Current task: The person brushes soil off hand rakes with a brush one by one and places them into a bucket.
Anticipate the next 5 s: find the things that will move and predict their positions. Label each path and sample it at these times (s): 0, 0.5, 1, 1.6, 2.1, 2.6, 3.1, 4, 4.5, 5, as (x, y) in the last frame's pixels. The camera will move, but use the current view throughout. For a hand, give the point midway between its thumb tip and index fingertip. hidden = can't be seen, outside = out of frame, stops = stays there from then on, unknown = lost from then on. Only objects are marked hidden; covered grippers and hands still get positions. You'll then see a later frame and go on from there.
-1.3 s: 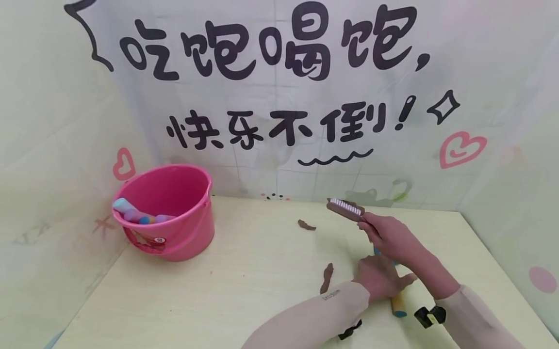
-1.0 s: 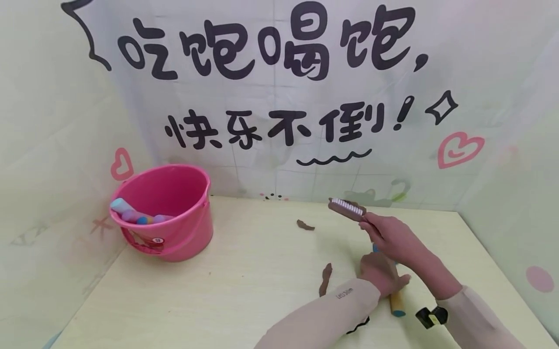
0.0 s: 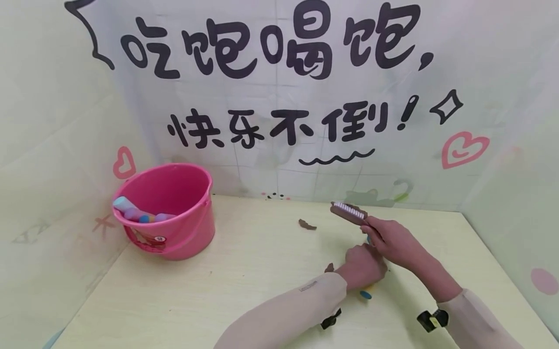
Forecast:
blue hand rake with wooden handle: (371, 256) (363, 242) (334, 237) (310, 239) stops
brown brush with white bristles: (362, 220) (362, 219) (366, 218) (354, 221) (340, 222) (341, 217) (341, 215) stops
left hand: (368, 264) (359, 256) (328, 240) (306, 242) stops
right hand: (354, 231) (354, 230) (357, 229) (347, 233) (335, 232) (334, 222) (338, 223) (341, 220) stops

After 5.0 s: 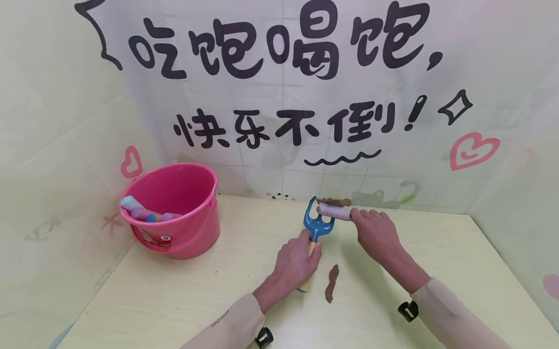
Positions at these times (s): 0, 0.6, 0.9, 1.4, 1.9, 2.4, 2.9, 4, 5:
blue hand rake with wooden handle: (314, 241) (314, 243) (312, 243) (312, 245) (312, 249) (298, 245) (264, 240) (221, 224) (159, 192)
brown brush with white bristles: (349, 214) (350, 215) (350, 216) (350, 216) (353, 213) (357, 214) (359, 219) (359, 224) (360, 226)
left hand: (309, 245) (309, 246) (308, 246) (307, 248) (307, 251) (294, 248) (262, 244) (221, 229) (161, 202)
right hand: (348, 222) (349, 223) (345, 225) (343, 226) (347, 223) (351, 223) (353, 227) (353, 233) (354, 236)

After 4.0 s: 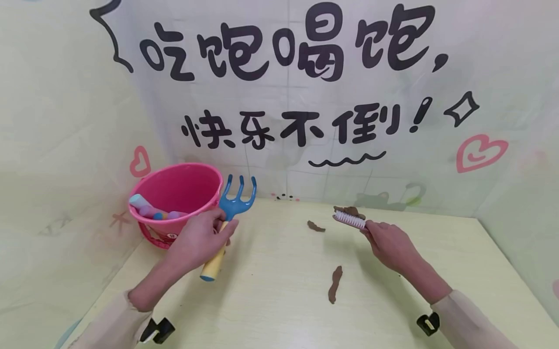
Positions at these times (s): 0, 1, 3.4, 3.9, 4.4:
blue hand rake with wooden handle: (226, 222) (166, 190) hidden hidden (188, 211)
brown brush with white bristles: (363, 225) (364, 228) (365, 233) (368, 234) (371, 235)
left hand: (226, 228) (168, 200) unknown
right hand: (357, 235) (358, 238) (359, 243) (362, 244) (365, 244)

